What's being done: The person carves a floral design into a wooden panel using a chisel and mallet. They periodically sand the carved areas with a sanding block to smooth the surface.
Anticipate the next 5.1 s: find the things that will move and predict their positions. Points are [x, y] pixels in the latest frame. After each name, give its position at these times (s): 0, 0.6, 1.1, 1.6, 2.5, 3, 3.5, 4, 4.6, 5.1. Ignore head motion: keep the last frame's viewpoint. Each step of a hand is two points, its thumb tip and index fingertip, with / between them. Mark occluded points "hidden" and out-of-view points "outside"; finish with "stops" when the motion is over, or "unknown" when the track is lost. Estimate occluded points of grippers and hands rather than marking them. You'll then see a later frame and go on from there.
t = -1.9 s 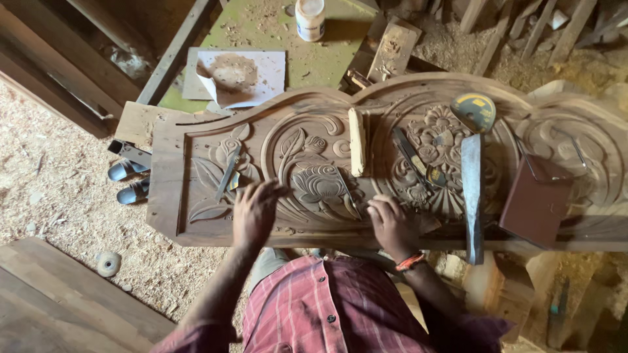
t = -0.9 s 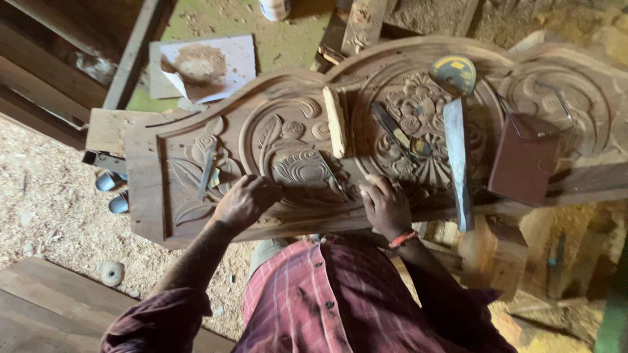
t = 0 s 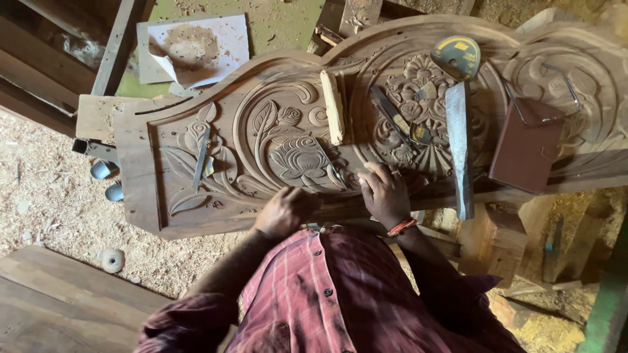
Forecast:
small piece of brown sandpaper: hidden hidden hidden hidden hidden hidden hidden hidden [300, 198] [319, 181]
left hand: [304, 209]/[317, 197] [278, 194]/[298, 184] [279, 184]/[290, 180] [268, 165]/[280, 166] [275, 186]/[287, 179] [256, 169]/[265, 163] [244, 163]/[251, 137] [245, 144]/[255, 125] [293, 199]/[299, 194] [303, 208]/[307, 196]
right hand: [361, 181]/[362, 174] [365, 181]/[365, 173] [369, 181]/[370, 174] [369, 181]/[369, 175] [373, 181]/[373, 174] [374, 181]/[374, 174] [372, 182]/[373, 175] [372, 181]/[371, 174] [334, 191]/[336, 182] [318, 183]/[320, 176]

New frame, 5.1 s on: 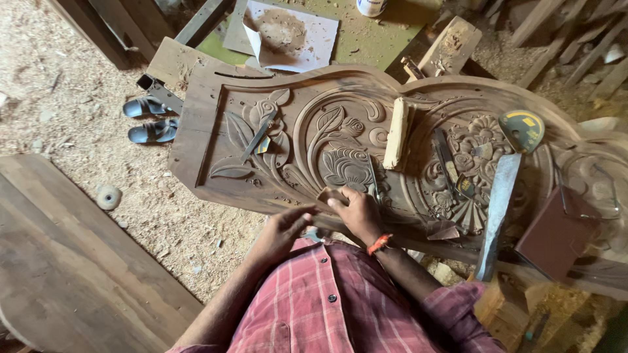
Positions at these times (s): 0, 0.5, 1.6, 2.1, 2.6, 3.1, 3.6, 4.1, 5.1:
small piece of brown sandpaper: [330, 198] [318, 185] [296, 147] [298, 163] [298, 144] [301, 112] [320, 95] [323, 99] [326, 110]
left hand: [306, 219]/[313, 208] [259, 199]/[261, 185] [259, 198]/[259, 183] [260, 203]/[261, 184] [261, 202]/[260, 183] [264, 206]/[261, 187] [261, 204]/[261, 184] [262, 205]/[263, 185] [255, 201]/[259, 183]
right hand: [329, 200]/[332, 193] [310, 189]/[323, 185] [293, 151]/[310, 160] [292, 152]/[305, 156] [295, 143]/[310, 147] [297, 122]/[309, 128] [307, 102]/[317, 104] [320, 97]/[327, 102] [322, 114]/[328, 111]

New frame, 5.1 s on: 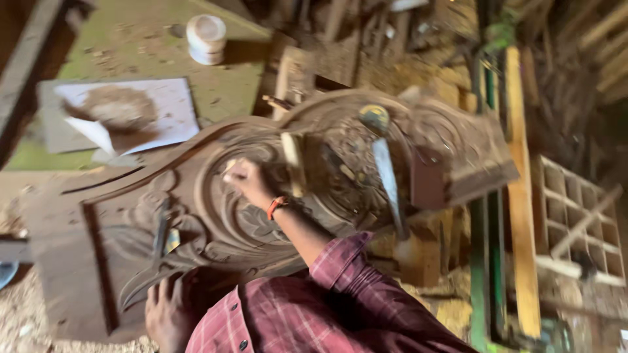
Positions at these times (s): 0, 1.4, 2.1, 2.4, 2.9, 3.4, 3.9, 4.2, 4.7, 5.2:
small piece of brown sandpaper: [233, 170] [233, 165] hidden hidden hidden hidden [224, 181] [216, 184] hidden hidden
left hand: [194, 290]/[192, 269] [202, 297]/[200, 278] [197, 297]/[194, 277] [200, 298]/[197, 276] [193, 300]/[194, 277] [201, 298]/[197, 279] [205, 295]/[203, 275] stops
right hand: [230, 174]/[234, 170] [236, 172]/[230, 167] [228, 173]/[224, 172] [240, 161]/[236, 165] [248, 160]/[241, 154] [242, 161]/[238, 161] [227, 181]/[221, 186] [217, 186]/[212, 194] [217, 164]/[216, 173] [216, 178]/[207, 182]

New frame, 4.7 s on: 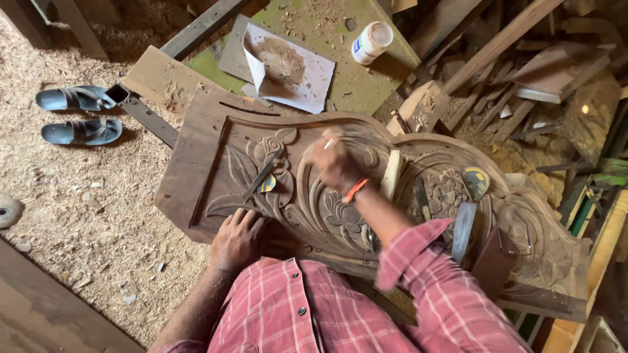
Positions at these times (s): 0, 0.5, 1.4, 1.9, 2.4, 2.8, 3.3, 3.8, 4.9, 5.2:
small piece of brown sandpaper: hidden hidden hidden [312, 217] [349, 234] [413, 235] [469, 230] stops
pale wooden hand brush: [392, 175] [392, 175] [392, 175] [392, 175] [392, 175] [392, 175] [414, 171] [487, 221] [478, 258] [421, 167]
flat metal file with yellow disc fragment: [264, 176] [264, 176] [264, 176] [264, 176] [264, 176] [264, 176] [264, 176] [264, 176] [277, 155] [275, 166]
left hand: [264, 238]/[266, 214] [261, 235]/[263, 213] [263, 234]/[268, 215] [259, 225]/[265, 208] [257, 211]/[255, 204] [248, 206]/[243, 203] [285, 215]/[284, 209] [345, 228]/[370, 212] [292, 177]/[282, 150] [274, 181]/[264, 178]
right hand: [324, 129]/[317, 137] [318, 141]/[309, 141] [307, 210]/[298, 207] [312, 222]/[303, 218] [351, 230]/[352, 220] [410, 229]/[416, 221] [384, 169]/[409, 162] [447, 215]/[446, 203] [435, 242]/[434, 238] [395, 166]/[399, 164]

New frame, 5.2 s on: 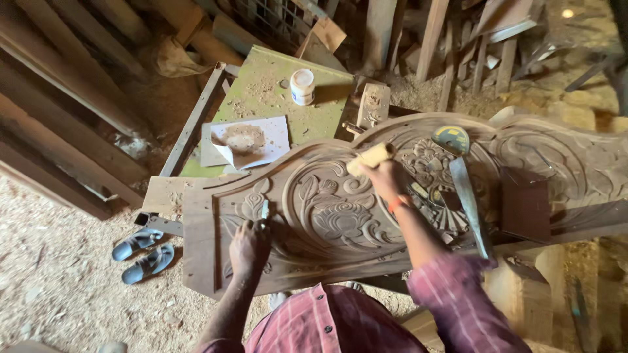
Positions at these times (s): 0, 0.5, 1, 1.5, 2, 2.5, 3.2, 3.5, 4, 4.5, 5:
pale wooden hand brush: [369, 159] [299, 160] [318, 164] [309, 214] [343, 178] [377, 206] [395, 230] [383, 242] [389, 225] [392, 209] [371, 221]
flat metal file with yellow disc fragment: [264, 213] [267, 222] [256, 220] [244, 219] [299, 175] [328, 169] [312, 158] stops
left hand: [266, 225]/[260, 226] [273, 226]/[268, 230] [256, 224]/[248, 230] [252, 220]/[246, 224] [295, 181]/[288, 184] [317, 177]/[322, 172] [237, 219]/[231, 212] [219, 223]/[217, 219] [224, 224]/[218, 218] [225, 222]/[220, 215] [226, 222]/[222, 214]
right hand: [364, 165]/[370, 161] [300, 170]/[304, 169] [316, 171]/[321, 171] [315, 228]/[316, 221] [333, 189]/[334, 182] [365, 206]/[363, 200] [393, 241]/[391, 234] [395, 237]/[393, 235] [396, 235]/[396, 228] [392, 220]/[392, 213] [379, 232]/[381, 225]

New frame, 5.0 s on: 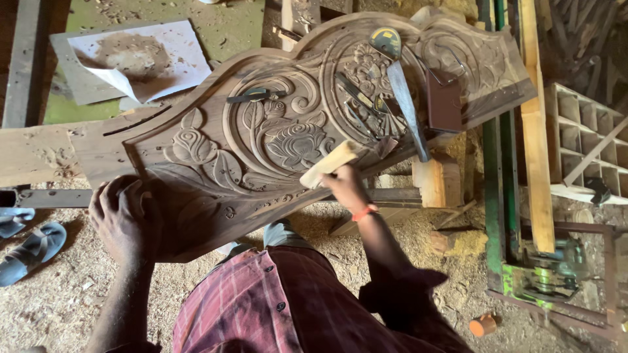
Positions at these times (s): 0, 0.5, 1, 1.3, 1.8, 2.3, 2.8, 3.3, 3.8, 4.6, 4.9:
pale wooden hand brush: [329, 164] [332, 175] [332, 165] [308, 165] [327, 152] [330, 145] [293, 141] [296, 158] [321, 156] [319, 170] [318, 180]
left hand: [151, 197]/[141, 187] [149, 198]/[139, 188] [152, 200]/[140, 190] [151, 198]/[141, 189] [155, 200]/[144, 191] [157, 199]/[146, 187] [157, 202]/[145, 187] [153, 204]/[143, 191] [129, 211]/[115, 199] [127, 222]/[107, 207] [128, 222]/[110, 204]
right hand: [332, 172]/[332, 165] [334, 177]/[328, 174] [335, 173]/[334, 170] [313, 173]/[315, 174] [316, 163]/[317, 161] [323, 151]/[325, 148] [287, 148]/[291, 142] [291, 170]/[292, 161] [314, 167]/[312, 159] [308, 175]/[315, 175] [313, 181]/[319, 169]

